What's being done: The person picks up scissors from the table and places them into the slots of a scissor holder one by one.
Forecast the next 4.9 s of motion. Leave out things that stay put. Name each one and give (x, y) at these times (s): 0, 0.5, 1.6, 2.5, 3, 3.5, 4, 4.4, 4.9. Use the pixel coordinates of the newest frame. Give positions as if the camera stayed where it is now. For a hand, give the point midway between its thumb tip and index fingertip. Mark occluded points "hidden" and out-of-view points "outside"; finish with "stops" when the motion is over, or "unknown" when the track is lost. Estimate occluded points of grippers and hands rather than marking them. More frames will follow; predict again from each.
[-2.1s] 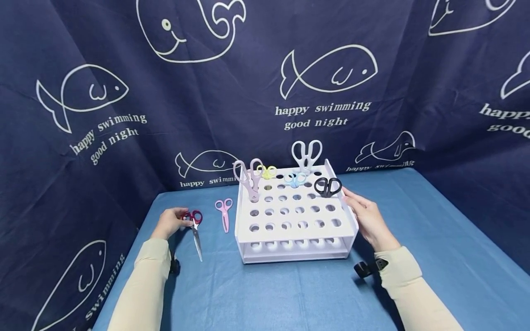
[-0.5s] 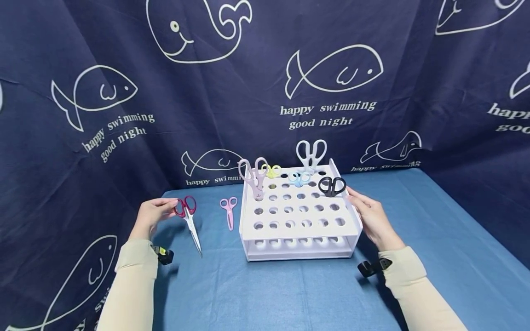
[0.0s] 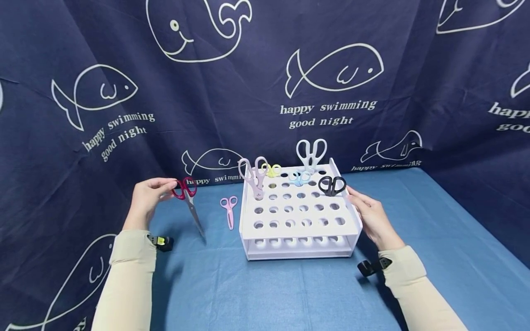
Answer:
red-handled scissors: (190, 201) (191, 180) (205, 149) (256, 161) (264, 176) (270, 187) (271, 193) (272, 196) (272, 198)
left hand: (180, 182) (179, 161) (188, 123) (248, 139) (257, 155) (264, 171) (267, 180) (269, 187) (269, 190)

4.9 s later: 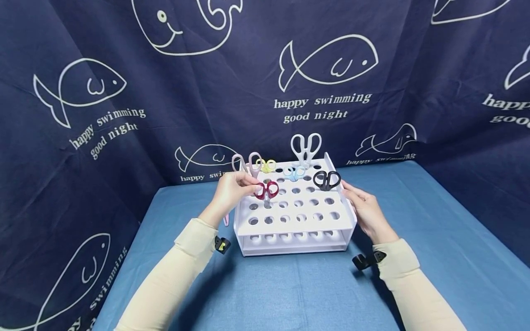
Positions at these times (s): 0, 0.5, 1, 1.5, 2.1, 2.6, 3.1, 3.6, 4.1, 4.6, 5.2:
left hand: (263, 186) (264, 185) (264, 187) (265, 187) (267, 190) (266, 190) (263, 188) (262, 187) (259, 186) (233, 177) (219, 179)

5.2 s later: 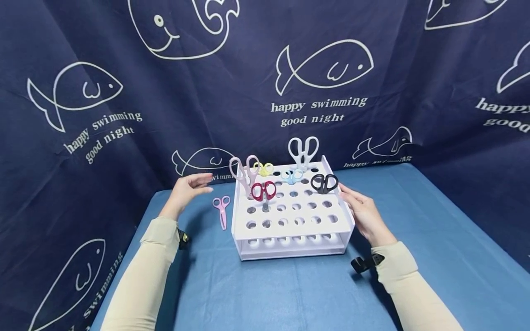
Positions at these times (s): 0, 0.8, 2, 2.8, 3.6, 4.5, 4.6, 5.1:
small pink scissors: (222, 211) (222, 211) (213, 209) (217, 207) (212, 197) (194, 181) (194, 180) (186, 160)
left hand: (217, 182) (220, 193) (224, 203) (223, 204) (215, 190) (191, 164) (191, 163) (185, 144)

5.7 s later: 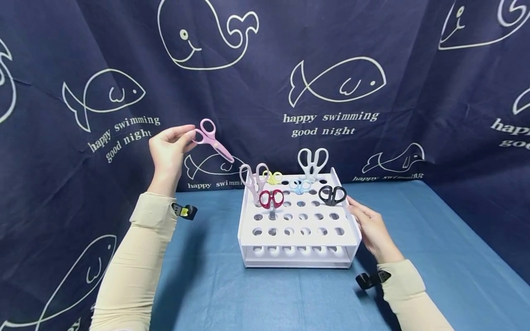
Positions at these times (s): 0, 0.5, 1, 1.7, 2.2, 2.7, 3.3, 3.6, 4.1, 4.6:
small pink scissors: (213, 141) (228, 132) (260, 141) (286, 168) (292, 185) (289, 201) (290, 211) (291, 216) (291, 220) hidden
left hand: (199, 129) (212, 116) (248, 123) (278, 150) (286, 167) (288, 183) (291, 198) (293, 205) (292, 211) unknown

